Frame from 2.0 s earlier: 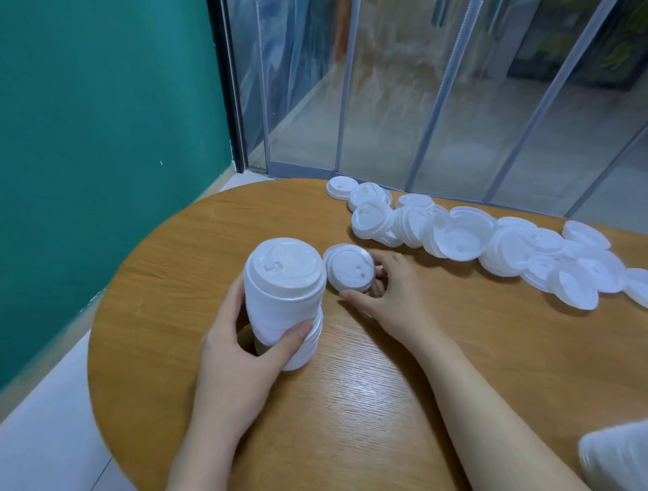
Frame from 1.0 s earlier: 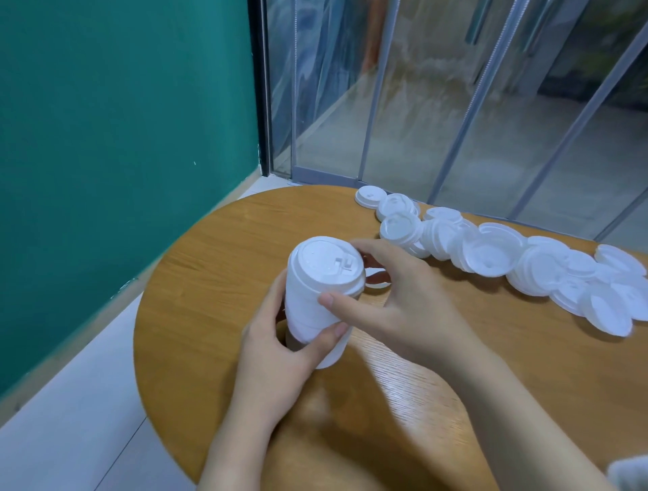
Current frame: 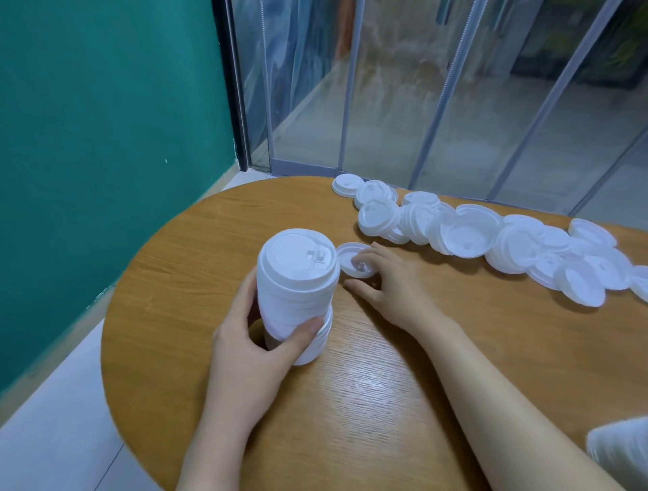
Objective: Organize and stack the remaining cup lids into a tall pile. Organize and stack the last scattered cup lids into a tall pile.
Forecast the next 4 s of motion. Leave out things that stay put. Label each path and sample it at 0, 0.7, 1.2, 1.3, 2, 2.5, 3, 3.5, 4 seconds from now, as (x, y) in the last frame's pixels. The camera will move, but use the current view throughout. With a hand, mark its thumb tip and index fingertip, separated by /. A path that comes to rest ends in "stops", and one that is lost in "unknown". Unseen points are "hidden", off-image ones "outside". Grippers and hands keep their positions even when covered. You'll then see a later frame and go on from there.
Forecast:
tall stack of white cup lids: (297, 300) (299, 302) (298, 301) (298, 301) (297, 301) (301, 300) (255, 285) (224, 282) (223, 279)
white plastic cup lid: (355, 259) (376, 302) (364, 226) (334, 228) (305, 260) (217, 241) stops
left hand: (329, 328)/(286, 264) (326, 331)/(286, 264) (327, 328)/(283, 262) (328, 325)/(282, 262) (322, 331)/(283, 266) (312, 356)/(270, 281) (250, 342)/(225, 293) (222, 345)/(189, 320) (395, 313)/(371, 293)
right hand: (348, 285)/(354, 268) (357, 313)/(379, 276) (345, 246)/(370, 198) (309, 251)/(334, 200) (271, 306)/(296, 209) (326, 346)/(332, 289) (281, 325)/(276, 289) (312, 319)/(315, 287) (441, 353)/(437, 327)

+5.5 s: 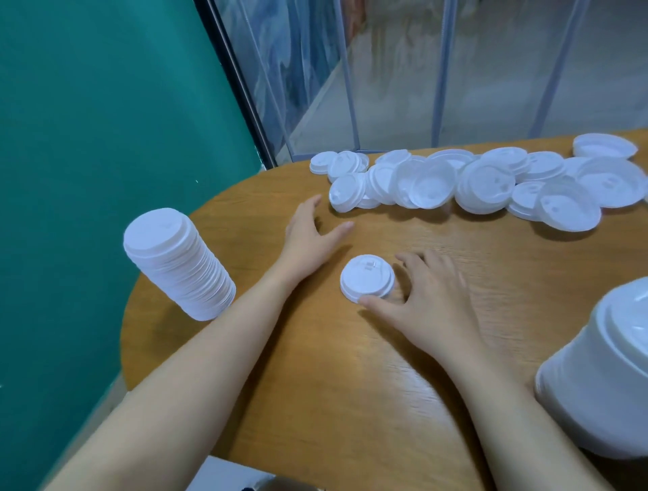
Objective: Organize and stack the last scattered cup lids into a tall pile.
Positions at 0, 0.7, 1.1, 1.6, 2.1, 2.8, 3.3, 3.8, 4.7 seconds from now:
white plastic cup lid: (368, 278) (380, 277) (387, 281) hidden hidden hidden hidden hidden hidden
white plastic cup lid: (346, 190) (362, 240) (376, 264) (379, 267) (383, 269) (383, 269) hidden hidden hidden
white plastic cup lid: hidden (361, 190) (361, 190) (361, 190) (362, 188) (354, 228) (379, 261) (383, 268) (385, 267)
white plastic cup lid: hidden (342, 190) (342, 190) (342, 190) (342, 190) (342, 190) (342, 190) (342, 190) (331, 214)
left hand: (351, 221)/(323, 195) (368, 267)/(353, 225) (374, 290)/(373, 243) (370, 286)/(372, 249) (378, 206)/(348, 166) (357, 246)/(342, 214) (377, 284)/(374, 246) (378, 278)/(379, 250) (328, 241)/(333, 228)
right hand: (361, 297)/(394, 255) (368, 292)/(387, 262) (365, 288)/(392, 260) (366, 292)/(388, 256) (369, 291)/(396, 256) (371, 289)/(391, 259) (369, 291)/(395, 258) (371, 295)/(390, 255) (372, 290)/(392, 257)

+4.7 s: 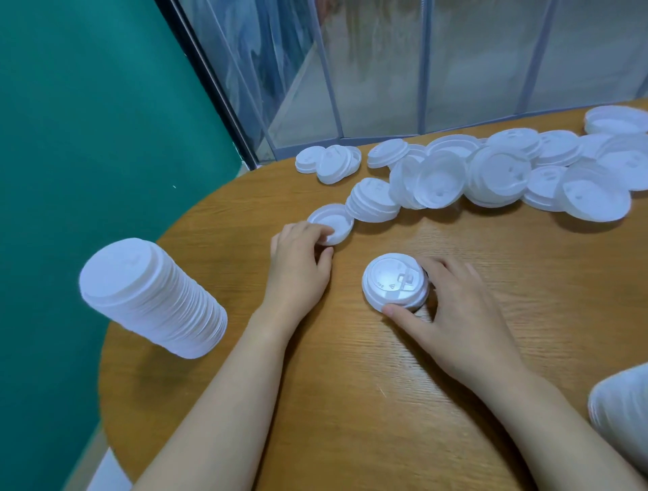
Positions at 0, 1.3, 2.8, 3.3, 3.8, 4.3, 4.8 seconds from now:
white plastic cup lid: (330, 224) (352, 241) (407, 281) (415, 286) (415, 286) (415, 286) hidden
white plastic cup lid: (376, 195) (376, 195) (376, 195) (376, 195) (369, 211) (397, 268) (401, 282)
left hand: (327, 251)/(331, 235) (365, 263)/(324, 209) (397, 301)/(383, 247) (374, 235)/(352, 202) (375, 222)/(347, 196) (387, 288)/(364, 239) (401, 304)/(384, 252)

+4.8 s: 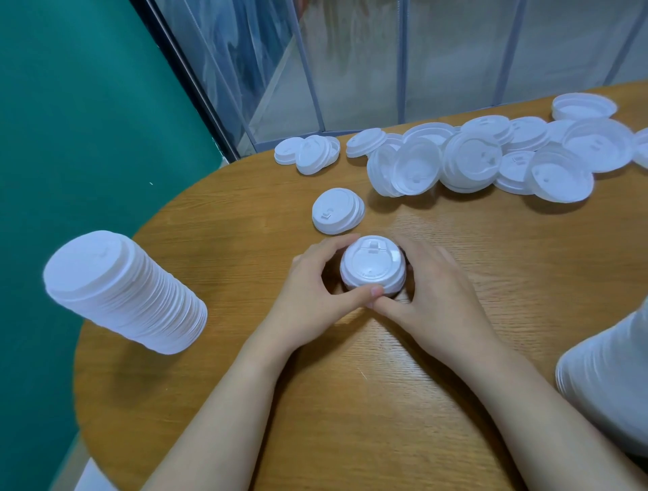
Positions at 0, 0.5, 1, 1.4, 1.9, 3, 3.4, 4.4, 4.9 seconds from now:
white plastic cup lid: (373, 261) (374, 260) (392, 263) (392, 263) hidden hidden hidden hidden hidden
white plastic cup lid: (335, 209) (335, 209) (339, 210) (357, 244) (369, 260) (371, 262) (371, 262) hidden hidden
white plastic cup lid: (356, 212) (356, 212) (356, 212) (356, 212) (356, 212) (344, 211) (341, 210) (377, 259) (373, 260)
left hand: (379, 289)/(362, 238) (363, 260)/(354, 233) (352, 219)/(328, 205) (354, 269)/(340, 230) (365, 283)/(356, 246) (336, 229)/(325, 206) (351, 216)/(324, 186) (382, 281)/(369, 238) (379, 197)/(358, 150)

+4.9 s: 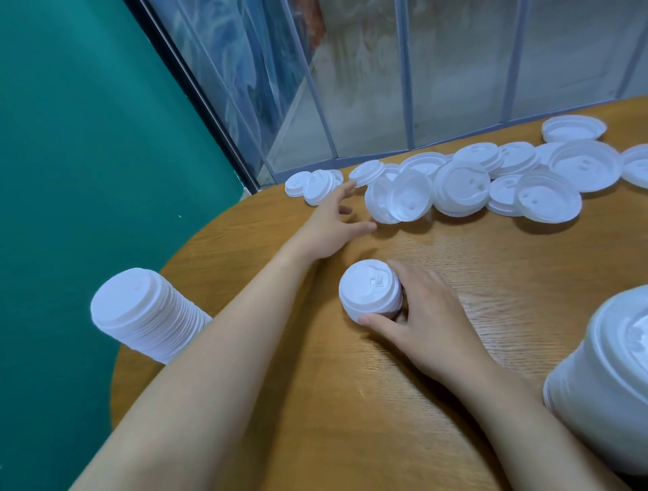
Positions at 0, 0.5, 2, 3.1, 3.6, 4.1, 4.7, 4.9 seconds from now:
white plastic cup lid: (379, 200) (364, 210) (366, 285) (364, 283) (368, 284) (387, 286) stops
white plastic cup lid: (410, 195) (410, 195) (410, 195) (410, 195) (410, 195) (410, 195) (412, 213) (397, 220)
left hand: (376, 225)/(356, 183) (374, 232)/(356, 199) (374, 308)/(370, 258) (371, 307)/(364, 255) (378, 310)/(370, 257) (385, 232)/(380, 217) (424, 232)/(404, 181) (414, 235)/(395, 191)
right hand: (358, 314)/(378, 267) (357, 315)/(377, 267) (356, 317)/(373, 274) (357, 316)/(371, 271) (357, 315)/(377, 277) (373, 312)/(394, 269) (372, 313)/(399, 263) (374, 313)/(401, 263)

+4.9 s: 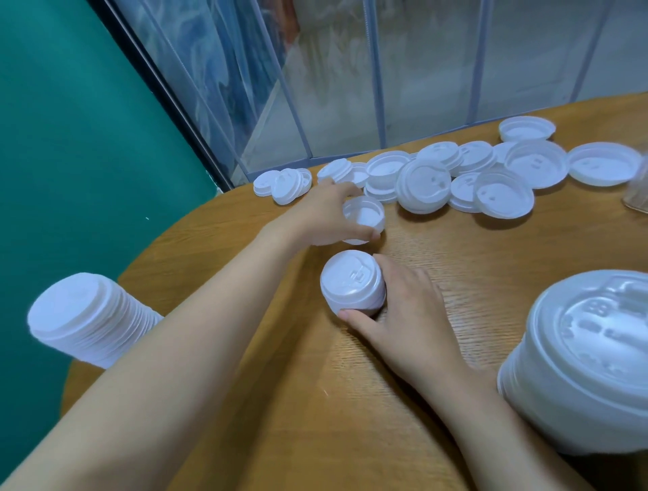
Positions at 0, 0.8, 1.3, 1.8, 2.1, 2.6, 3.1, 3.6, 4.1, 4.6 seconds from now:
white plastic cup lid: (361, 218) (313, 259) (342, 302) (342, 302) (342, 302) (342, 302) hidden hidden hidden hidden
white plastic cup lid: hidden (346, 246) (346, 246) (346, 246) (351, 239) (328, 233) (345, 285) (346, 284) (333, 249) (333, 249)
left hand: (379, 232)/(361, 188) (335, 278)/(308, 229) (343, 335)/(335, 278) (343, 245)/(325, 217) (376, 256)/(346, 210) (345, 254)/(321, 205) (347, 324)/(334, 271) (345, 324)/(330, 276) (280, 205)/(261, 197) (296, 182)/(276, 180)
right hand: (338, 310)/(365, 260) (333, 341)/(360, 295) (327, 342)/(359, 297) (333, 345)/(357, 295) (334, 342)/(356, 295) (331, 336)/(354, 289) (333, 336)/(356, 288) (331, 327)/(358, 283) (314, 289)/(336, 249) (315, 269)/(341, 240)

